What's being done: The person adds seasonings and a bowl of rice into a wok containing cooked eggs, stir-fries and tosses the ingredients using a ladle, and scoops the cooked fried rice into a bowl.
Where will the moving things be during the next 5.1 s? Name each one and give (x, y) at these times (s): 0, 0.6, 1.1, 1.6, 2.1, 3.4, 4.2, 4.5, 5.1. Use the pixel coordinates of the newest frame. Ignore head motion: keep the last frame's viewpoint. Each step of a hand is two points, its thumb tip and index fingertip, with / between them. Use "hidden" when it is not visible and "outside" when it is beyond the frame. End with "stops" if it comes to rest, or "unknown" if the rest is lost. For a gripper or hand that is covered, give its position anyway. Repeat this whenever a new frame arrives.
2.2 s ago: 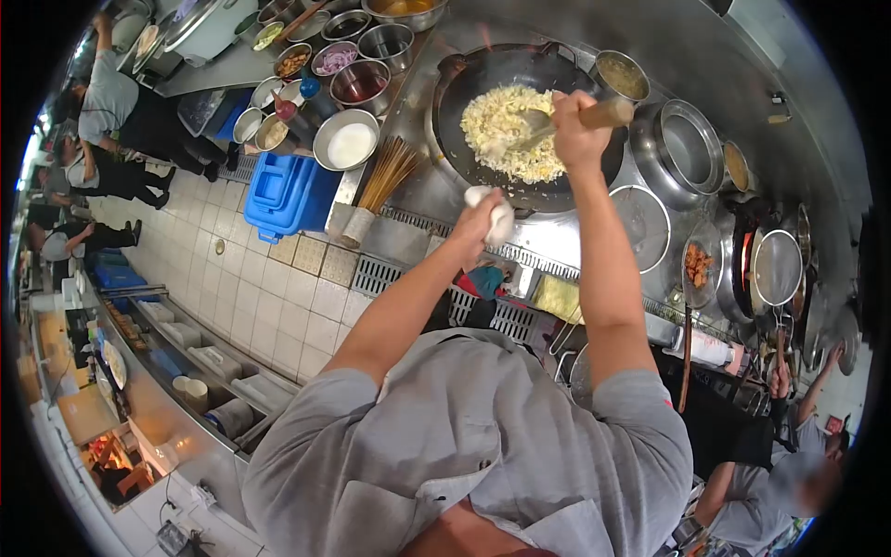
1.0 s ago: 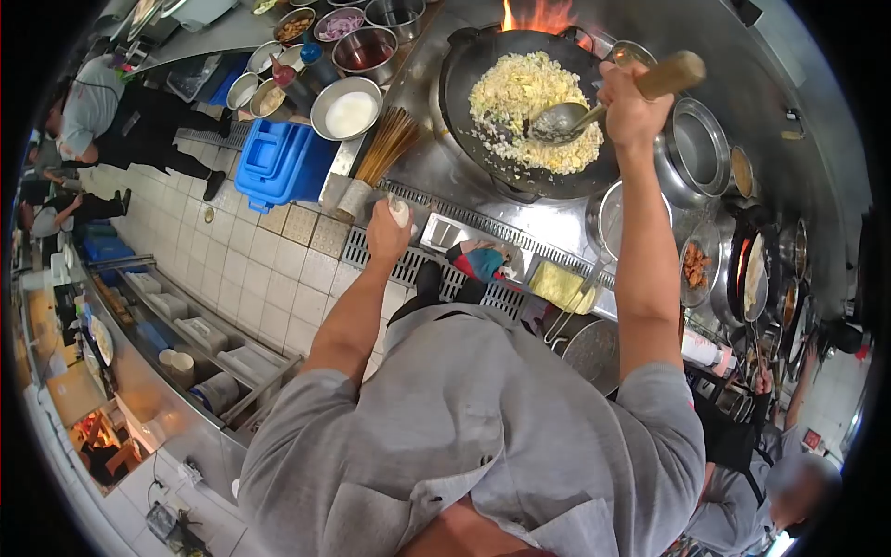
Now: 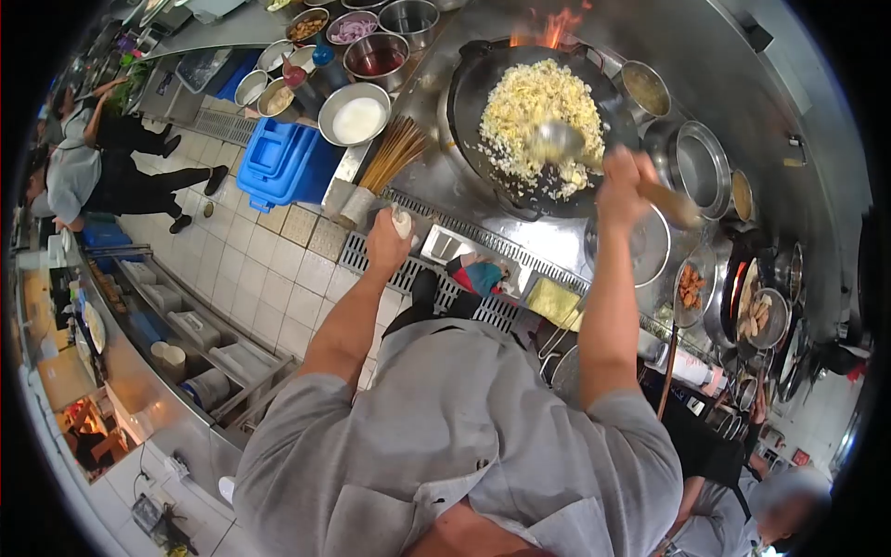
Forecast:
black iron wok: (544, 128) (544, 128) (544, 128) (544, 128) (544, 128) (560, 151) (556, 166) (534, 224) (571, 167)
metal ladle with wooden handle: (601, 166) (627, 101) (598, 119) (631, 156) (631, 202) (638, 210) (614, 238) (626, 246) (619, 249)
white cloth: (401, 221) (401, 222) (401, 222) (400, 223) (400, 222) (497, 228) (513, 237) (480, 303) (510, 238)
egg fried rice: (540, 123) (537, 125) (539, 130) (547, 129) (542, 121) (544, 178) (552, 171) (556, 150) (560, 173)
left hand: (412, 224)/(393, 210) (412, 224)/(392, 210) (412, 225)/(392, 210) (413, 222)/(393, 209) (412, 225)/(392, 211) (497, 222)/(505, 224) (518, 228)/(522, 238) (494, 278)/(500, 277) (513, 227)/(521, 234)
right hand: (620, 143)/(618, 165) (678, 76)/(668, 82) (634, 79)/(632, 96) (693, 132)/(692, 158) (677, 186)/(680, 219) (701, 196)/(688, 218) (664, 226)/(649, 254) (668, 263)/(649, 284) (633, 231)/(617, 248)

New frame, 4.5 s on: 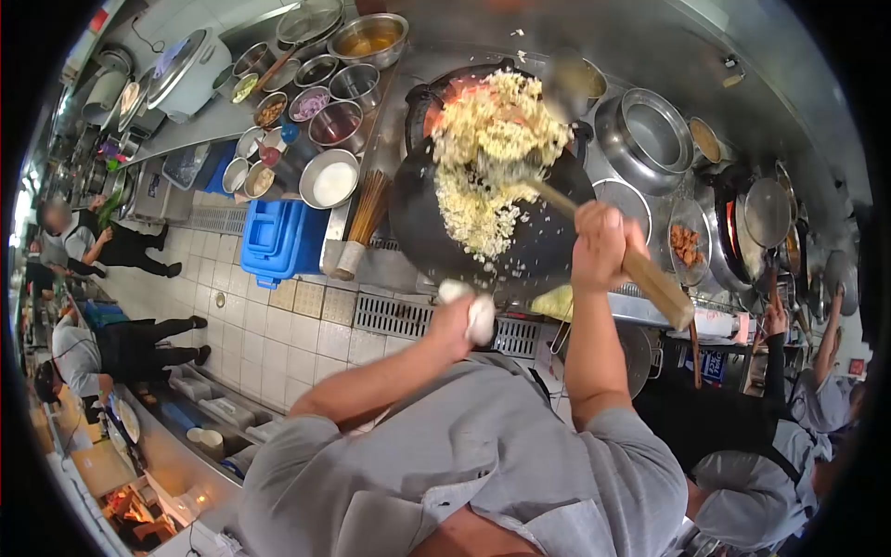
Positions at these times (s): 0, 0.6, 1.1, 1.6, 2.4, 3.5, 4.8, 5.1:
black iron wok: (490, 220) (512, 163) (499, 160) (484, 160) (478, 141) stops
metal ladle with wooden handle: (564, 203) (567, 213) (545, 189) (537, 150) (536, 106) (530, 122) (545, 176) (489, 130)
white cloth: (473, 311) (486, 247) (484, 246) (480, 240) (388, 261) stops
egg fried rice: (491, 153) (509, 173) (493, 181) (480, 167) (476, 144) (470, 144) (460, 131) (458, 132)
left hand: (479, 284)/(484, 282) (486, 237)/(495, 240) (485, 233)/(494, 238) (481, 220)/(488, 222) (400, 262)/(377, 256) (400, 262)/(378, 256) (398, 263)/(378, 255) (399, 251)/(387, 249)
right hand: (607, 202)/(600, 229) (572, 191)/(566, 213) (566, 167)/(564, 191) (535, 134)/(549, 154) (550, 52)/(545, 62) (560, 94)/(572, 115) (577, 145)/(588, 167) (498, 100)/(508, 117)

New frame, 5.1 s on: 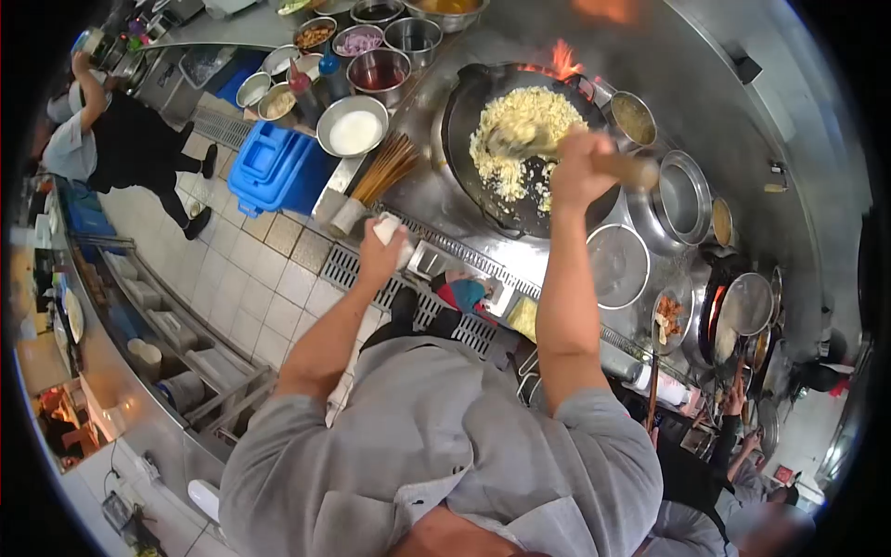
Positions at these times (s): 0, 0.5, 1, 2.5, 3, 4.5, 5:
black iron wok: (533, 150) (543, 156) (558, 177) (515, 239) (528, 218) (531, 152) (531, 152)
metal ladle with wooden handle: (557, 152) (602, 183) (621, 237) (626, 272) (628, 287) (571, 148) (580, 149)
white cloth: (393, 237) (495, 225) (478, 252) (453, 333) (472, 313) (391, 242) (391, 241)
egg fried rice: (525, 139) (546, 149) (551, 195) (566, 175) (573, 174) (522, 144) (529, 151)
left hand: (404, 228)/(391, 221) (503, 199)/(504, 217) (481, 245)/(484, 252) (466, 309)/(469, 313) (482, 294)/(485, 290) (402, 242)/(382, 230) (402, 242)/(383, 229)
right hand: (579, 126)/(582, 148) (663, 183)/(656, 196) (679, 249)/(657, 260) (686, 298)/(662, 311) (692, 306)/(664, 317) (590, 117)/(592, 142) (607, 125)/(606, 138)

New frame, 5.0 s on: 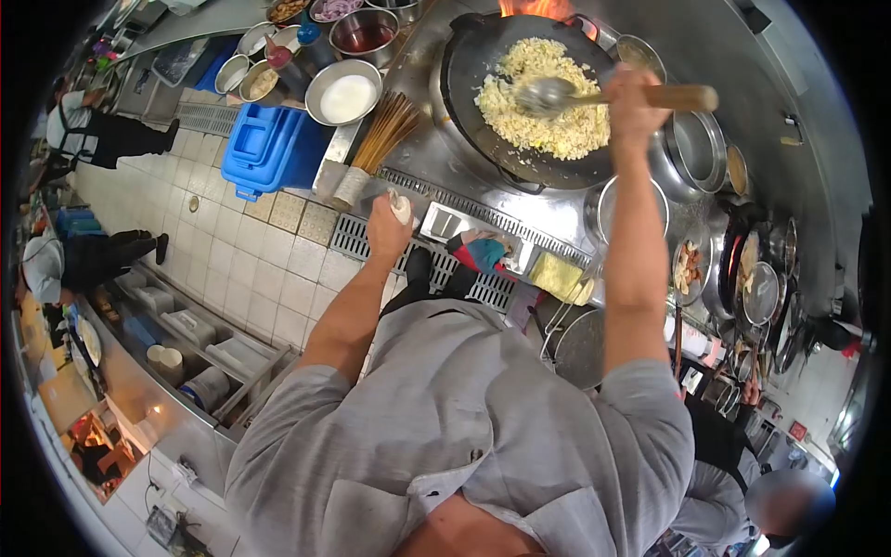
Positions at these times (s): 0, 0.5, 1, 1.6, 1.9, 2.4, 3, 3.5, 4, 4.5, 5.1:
black iron wok: (536, 102) (536, 102) (536, 102) (536, 102) (536, 102) (536, 102) (536, 102) (546, 108) (516, 192) (530, 198) (556, 133)
metal ladle with wooden handle: (599, 97) (620, 119) (584, 152) (632, 97) (627, 99) (635, 136) (604, 99) (625, 173) (652, 187) (661, 222) (635, 207)
white cloth: (400, 207) (400, 207) (399, 206) (400, 208) (399, 206) (398, 205) (497, 195) (511, 191) (466, 301) (481, 301) (521, 213)
egg fried rice: (543, 100) (544, 97) (555, 89) (551, 101) (554, 100) (557, 99) (553, 102) (565, 113) (575, 129) (583, 127) (562, 155)
left hand: (412, 207)/(390, 196) (412, 207)/(391, 195) (413, 206)/(391, 194) (413, 206)/(391, 196) (413, 206)/(391, 195) (412, 207)/(391, 194) (482, 160)/(502, 182) (516, 178)/(521, 181) (476, 271)/(480, 264) (494, 267)/(498, 261) (522, 200)/(529, 206)
right hand: (627, 71)/(627, 85) (655, 109)/(654, 132) (609, 125)/(604, 149) (674, 50)/(673, 64) (666, 63)/(667, 83) (697, 125)/(694, 151) (617, 71)/(612, 89) (706, 188)/(693, 202) (736, 207)/(719, 222) (736, 238)/(713, 256) (700, 210)/(678, 230)

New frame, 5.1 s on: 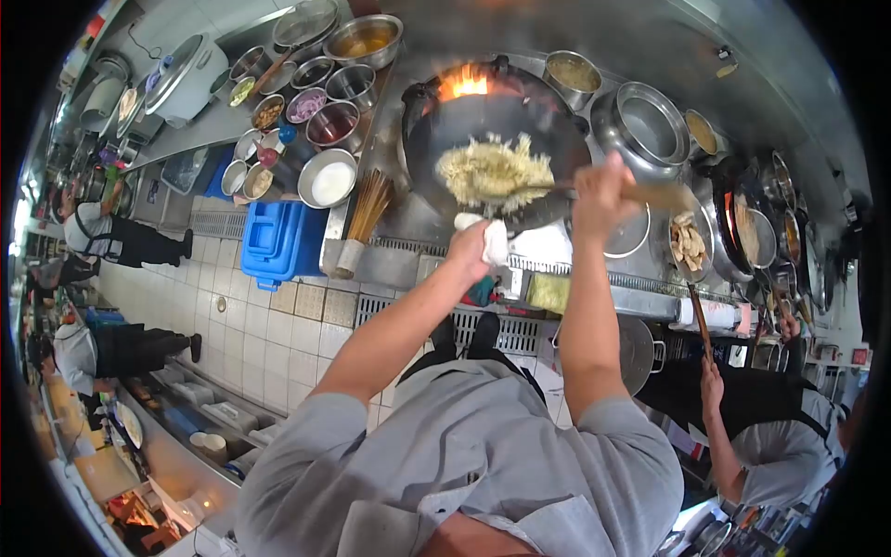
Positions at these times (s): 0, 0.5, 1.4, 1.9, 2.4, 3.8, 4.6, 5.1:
black iron wok: (497, 160) (495, 151) (486, 137) (486, 137) (486, 137) (495, 170) (487, 201) (493, 143)
metal ladle with wooden handle: (560, 187) (528, 232) (559, 188) (514, 192) (520, 188) (540, 257) (569, 204) (529, 193)
white cloth: (489, 238) (485, 229) (412, 303) (381, 334) (426, 257) (479, 250) (467, 303) (485, 220)
egg fried rice: (494, 173) (485, 163) (477, 143) (471, 137) (472, 139) (486, 166) (495, 133) (490, 149)
left hand: (486, 227)/(494, 230) (485, 213)/(492, 214) (400, 400)/(396, 387) (390, 330)/(387, 325) (414, 236)/(438, 246) (475, 240)/(484, 240) (467, 278)/(472, 270) (484, 201)/(493, 204)
right hand: (618, 161)/(609, 189) (547, 269)/(540, 251) (595, 251)/(592, 224) (549, 242)/(546, 217) (562, 242)/(556, 216) (568, 315)/(571, 286) (600, 283)/(608, 260) (560, 250)/(560, 225)

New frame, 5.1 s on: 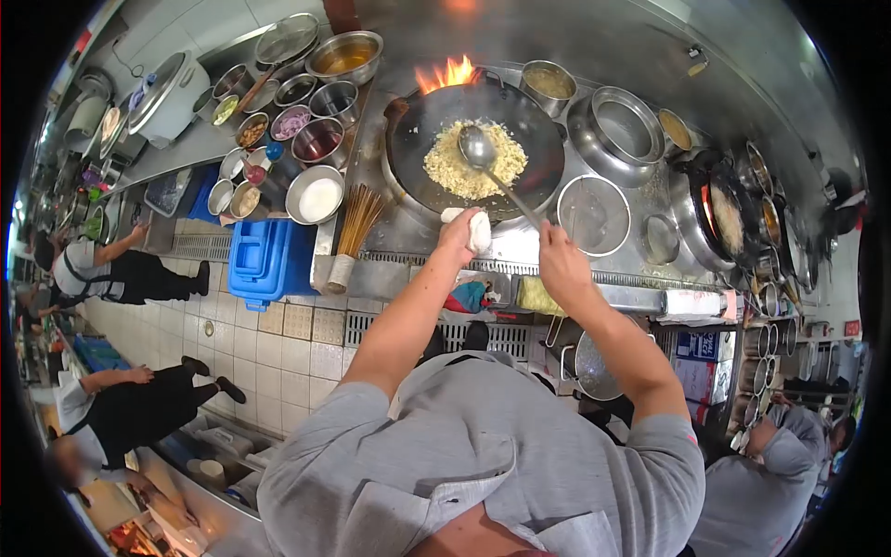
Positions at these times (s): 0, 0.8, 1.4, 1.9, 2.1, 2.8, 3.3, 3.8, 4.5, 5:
black iron wok: (476, 153) (474, 190) (478, 157) (475, 152) (475, 152) (475, 152) (475, 152) (475, 152) (476, 152) (477, 189)
metal ladle with wooden handle: (515, 199) (530, 263) (573, 220) (493, 219) (544, 240) (512, 212) (498, 202) (508, 199) (557, 185) (549, 282)
white cloth: (473, 228) (472, 273) (473, 237) (408, 346) (382, 360) (392, 297) (398, 295) (411, 284) (465, 230) (467, 275)
egg fried rice: (475, 159) (475, 157) (476, 173) (485, 160) (482, 157) (471, 151) (470, 147) (472, 147) (477, 163) (472, 198)
left hand: (471, 210)/(480, 212) (467, 258)/(472, 256) (470, 222)/(477, 223) (407, 326)/(414, 328) (384, 349)/(387, 342) (392, 288)/(396, 283) (396, 285)/(404, 282) (401, 267)/(419, 271) (454, 203)/(473, 219) (465, 245)/(473, 241)
right hand: (548, 251)/(547, 228) (558, 324)/(557, 297) (583, 271)/(585, 250) (519, 257)/(517, 235) (580, 287)/(575, 262) (540, 255)/(538, 233) (533, 249)/(531, 226) (543, 249)/(540, 221) (582, 233)/(581, 206) (585, 343)/(579, 317)

